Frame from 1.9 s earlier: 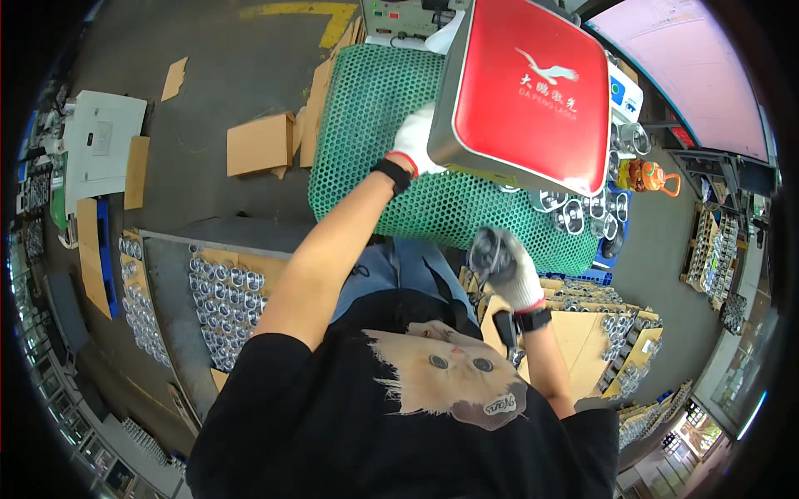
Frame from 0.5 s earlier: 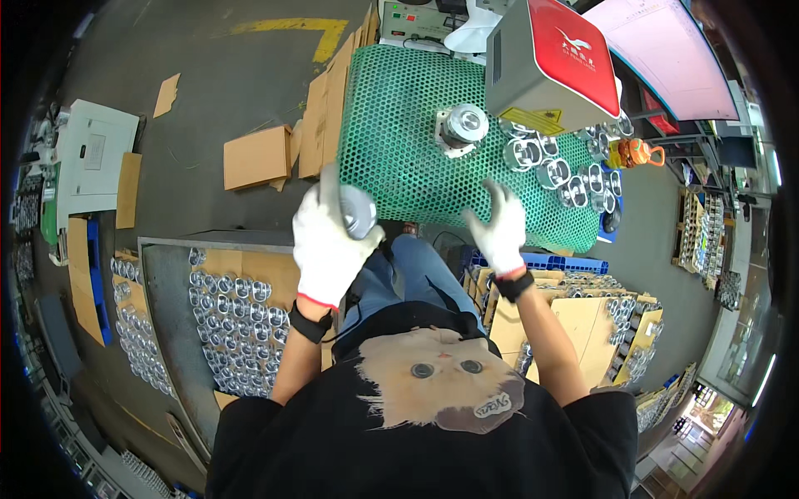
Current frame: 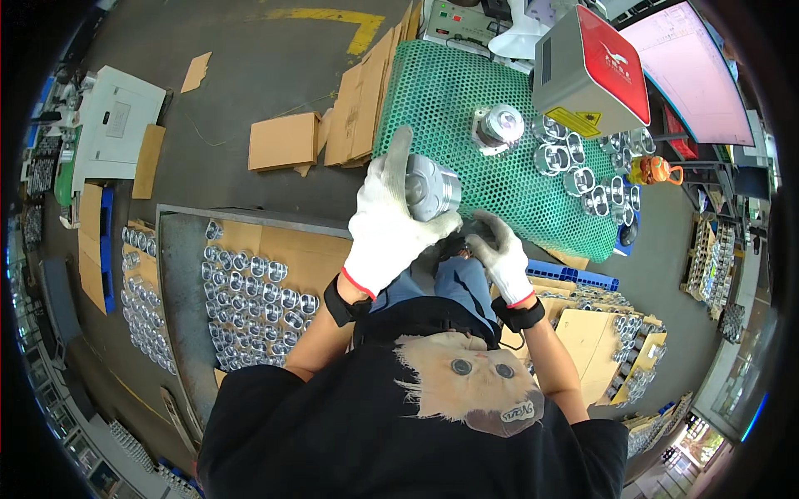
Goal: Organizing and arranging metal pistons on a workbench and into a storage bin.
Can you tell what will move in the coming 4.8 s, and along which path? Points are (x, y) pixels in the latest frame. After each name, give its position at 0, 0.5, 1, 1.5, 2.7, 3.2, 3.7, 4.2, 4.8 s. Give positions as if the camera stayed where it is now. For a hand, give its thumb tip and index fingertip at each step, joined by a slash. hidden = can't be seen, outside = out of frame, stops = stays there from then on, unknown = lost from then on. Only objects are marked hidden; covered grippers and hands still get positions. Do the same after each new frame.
silver metal piston: (431, 188) (413, 214) (437, 84) (444, 82) stops
silver metal piston: (502, 125) (502, 125) (502, 125) (502, 125) (502, 125) (441, 144) (372, 170) (324, 238) (428, 186)
silver metal piston: (552, 158) (552, 158) (552, 158) (552, 158) (464, 188) (537, 217) (492, 124) (486, 120) (503, 122)
left hand: (444, 218)/(402, 129) (414, 214)/(400, 185) (371, 239)/(358, 219) (406, 195)/(394, 176) (431, 198)/(446, 158) (516, 132)/(510, 115) (383, 180)/(361, 157) (334, 242)/(311, 217) (439, 212)/(417, 141)
right hand: (471, 239)/(476, 216) (428, 233)/(414, 208) (435, 94)/(438, 95) (521, 193)/(525, 183) (476, 160)/(438, 174) (554, 201)/(535, 198) (477, 141)/(494, 106) (474, 121)/(483, 105) (493, 211)/(506, 188)

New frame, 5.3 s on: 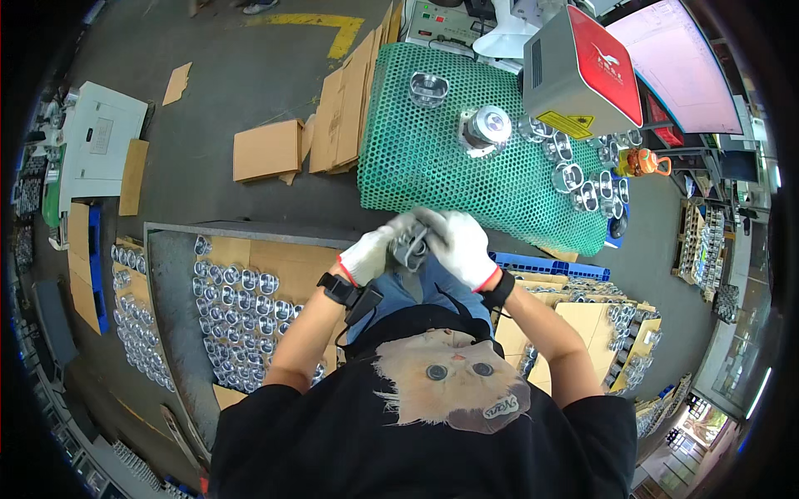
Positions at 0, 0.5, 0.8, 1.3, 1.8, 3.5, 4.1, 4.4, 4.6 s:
silver metal piston: (409, 245) (421, 120) stops
silver metal piston: (489, 126) (489, 126) (489, 126) (489, 126) (489, 126) (315, 246) (384, 190) (401, 212) (407, 240)
silver metal piston: (568, 177) (568, 177) (568, 177) (517, 198) (389, 202) (480, 125) (490, 126) stops
left hand: (403, 222)/(418, 224) (346, 210)/(348, 197) (393, 194)/(392, 178) (422, 228)/(405, 187) (410, 227)/(362, 180) (324, 248)/(300, 226) (401, 210)/(365, 148) (413, 226)/(395, 185) (408, 236)/(410, 216)
right hand: (430, 235)/(420, 211) (427, 123)/(438, 121) (516, 193)/(523, 187) (510, 190)/(507, 190) (437, 191)/(408, 198) (469, 146)/(476, 104) (489, 176)/(506, 146) (458, 231)/(468, 195) (430, 263)/(431, 223)

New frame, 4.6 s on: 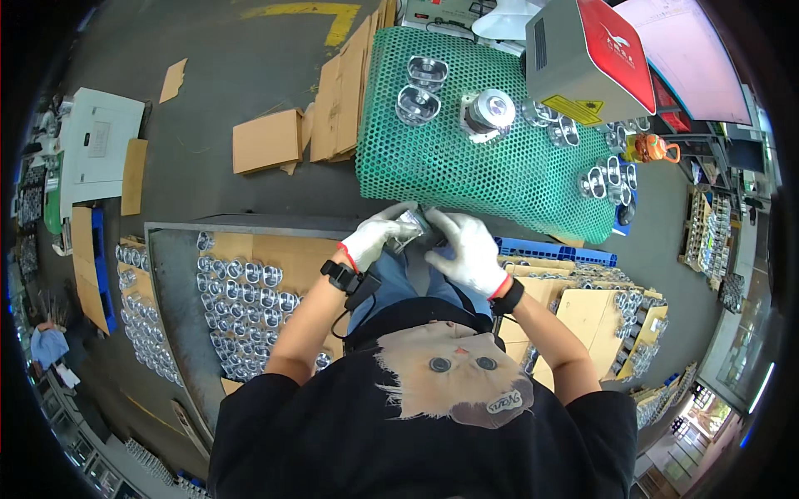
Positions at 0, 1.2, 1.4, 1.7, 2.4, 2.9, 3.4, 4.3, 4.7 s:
silver metal piston: (409, 230) (413, 141) stops
silver metal piston: (492, 110) (492, 110) (492, 110) (492, 110) (492, 110) (450, 118) (402, 131) (385, 194) (412, 220)
silver metal piston: (563, 131) (559, 155) (559, 159) (471, 217) (461, 208) (538, 226) (484, 112) (494, 109) (494, 109)
left hand: (411, 225)/(412, 204) (424, 184)/(419, 179) (397, 196)/(392, 188) (413, 238)/(387, 186) (471, 234)/(440, 203) (507, 138)/(496, 106) (415, 140)/(385, 112) (400, 213)/(374, 158) (417, 219)/(414, 198)
right hand: (433, 253)/(434, 211) (551, 131)/(558, 135) (546, 157)/(552, 163) (484, 198)/(470, 204) (444, 238)/(439, 166) (557, 211)/(531, 210) (472, 132)/(484, 95) (484, 146)/(503, 118) (458, 232)/(466, 196)

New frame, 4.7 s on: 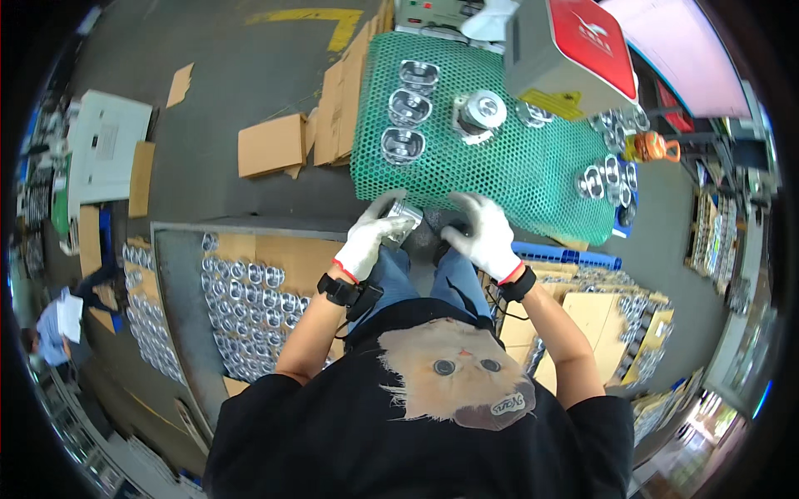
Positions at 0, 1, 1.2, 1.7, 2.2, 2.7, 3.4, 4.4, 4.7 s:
silver metal piston: (402, 221) (445, 150) stops
silver metal piston: (483, 111) (483, 111) (483, 111) (483, 111) (483, 111) (483, 111) (409, 112) (374, 192) (416, 217)
silver metal piston: (534, 114) hidden hidden (486, 212) (400, 180) (527, 213) (476, 115) (484, 111) (484, 111)
left hand: (407, 219)/(405, 199) (374, 196)/(383, 197) (400, 180)/(409, 181) (406, 223)/(397, 202) (418, 211)/(378, 162) (430, 138)/(415, 105) (427, 134)/(391, 95) (392, 208)/(362, 155) (421, 225)/(412, 191)
right hand: (449, 232)/(457, 195) (523, 135)/(535, 128) (528, 122)/(536, 110) (487, 205)/(487, 204) (433, 191)/(415, 172) (553, 195)/(519, 195) (469, 134)/(479, 92) (482, 142)/(500, 112) (453, 231)/(457, 195)

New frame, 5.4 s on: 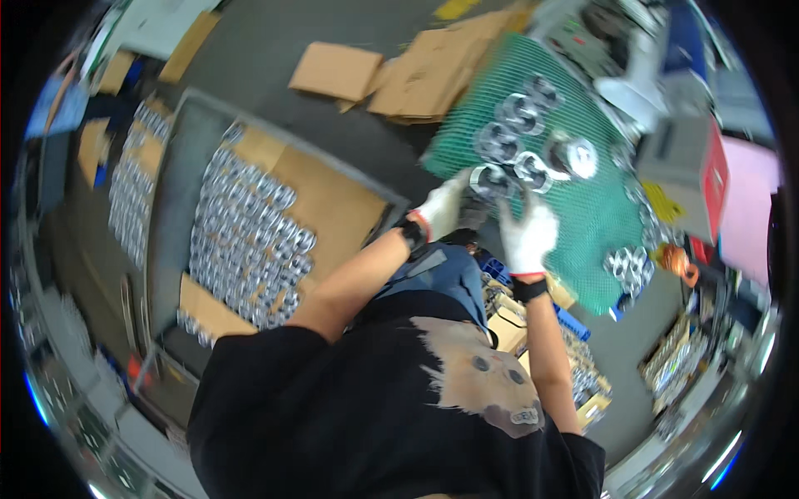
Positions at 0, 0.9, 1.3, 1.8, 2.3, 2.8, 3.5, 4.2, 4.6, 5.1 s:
silver metal piston: (542, 92) (542, 92) (543, 96) (329, 258) (291, 301) (330, 255) (341, 254) (337, 255) (262, 271) hidden
silver metal piston: (521, 115) (523, 119) (511, 122) (368, 274) (310, 299) (347, 242) (349, 238) (342, 239) (265, 263) hidden
silver metal piston: (497, 143) (470, 172) (543, 266) (475, 232) (310, 221) (329, 197) (340, 204) stops
silver metal piston: (532, 171) (513, 179) (569, 282) (506, 242) (386, 205) (326, 190) (294, 162) (256, 138) (214, 195) hidden
silver metal piston: (491, 183) (472, 210) (530, 301) (491, 277) (336, 238) (346, 211) (353, 221) stops
left hand: (476, 169)/(487, 186) (508, 117)/(517, 106) (521, 109)/(530, 110) (352, 270)/(347, 255) (300, 301)/(299, 292) (343, 243)/(340, 242) (357, 239)/(346, 240) (351, 245)/(342, 246) (270, 295)/(262, 284) (221, 470)/(179, 434)
right hand: (503, 198)/(522, 182) (485, 202)/(484, 179) (546, 296)/(549, 267) (489, 268)/(483, 237) (325, 232)/(309, 221) (339, 205)/(329, 197) (308, 166)/(303, 163) (275, 146)/(260, 147) (262, 221)/(249, 217) (442, 448)/(421, 442)

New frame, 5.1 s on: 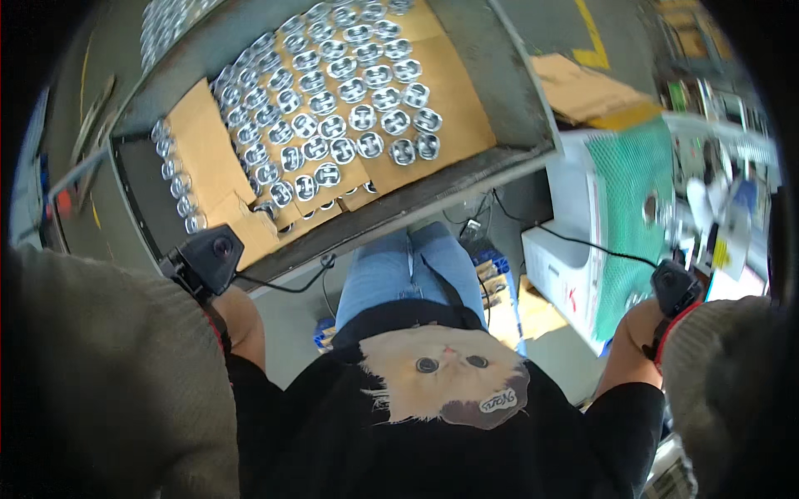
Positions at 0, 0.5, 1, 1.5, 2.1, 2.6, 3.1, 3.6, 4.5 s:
left hand: (208, 446)/(78, 201) outside outside outside outside (312, 427)/(321, 420) (359, 346)/(364, 340) (322, 451)/(328, 444) (417, 439)/(434, 426)
right hand: (721, 316)/(742, 285) outside outside outside outside (221, 446)/(221, 450) (241, 439)/(240, 438) (244, 408)/(244, 405) (369, 471)/(374, 467)

